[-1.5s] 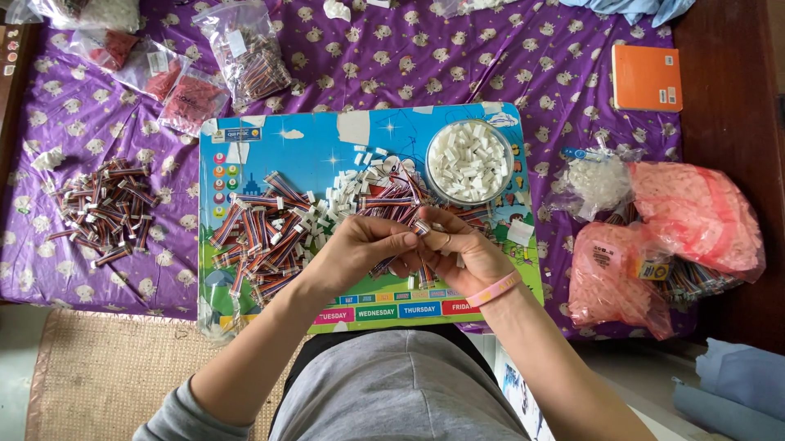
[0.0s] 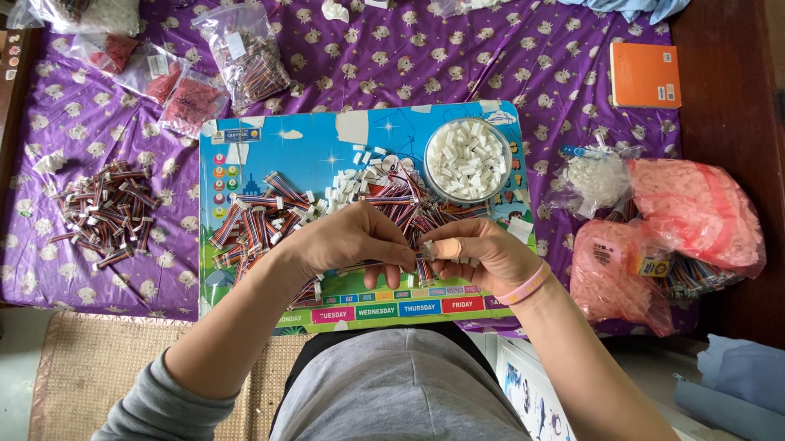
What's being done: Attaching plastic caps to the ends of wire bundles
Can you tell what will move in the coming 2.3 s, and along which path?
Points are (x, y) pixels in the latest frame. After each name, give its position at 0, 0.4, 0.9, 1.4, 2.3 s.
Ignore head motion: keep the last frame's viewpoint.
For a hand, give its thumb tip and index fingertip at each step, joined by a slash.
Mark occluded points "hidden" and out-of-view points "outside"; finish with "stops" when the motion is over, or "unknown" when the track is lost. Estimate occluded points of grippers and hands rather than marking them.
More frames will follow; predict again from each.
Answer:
striped wire bundle with white cap: (424, 263) (420, 262) (422, 259) (423, 260) (290, 240)
left hand: (412, 260)/(415, 267) (408, 262)/(410, 268) (411, 253)/(412, 263) (417, 251)/(419, 266) (287, 229)/(285, 230)
right hand: (436, 250)/(424, 237) (432, 251)/(421, 240) (425, 245)/(421, 235) (425, 247)/(423, 238) (462, 209)/(450, 227)

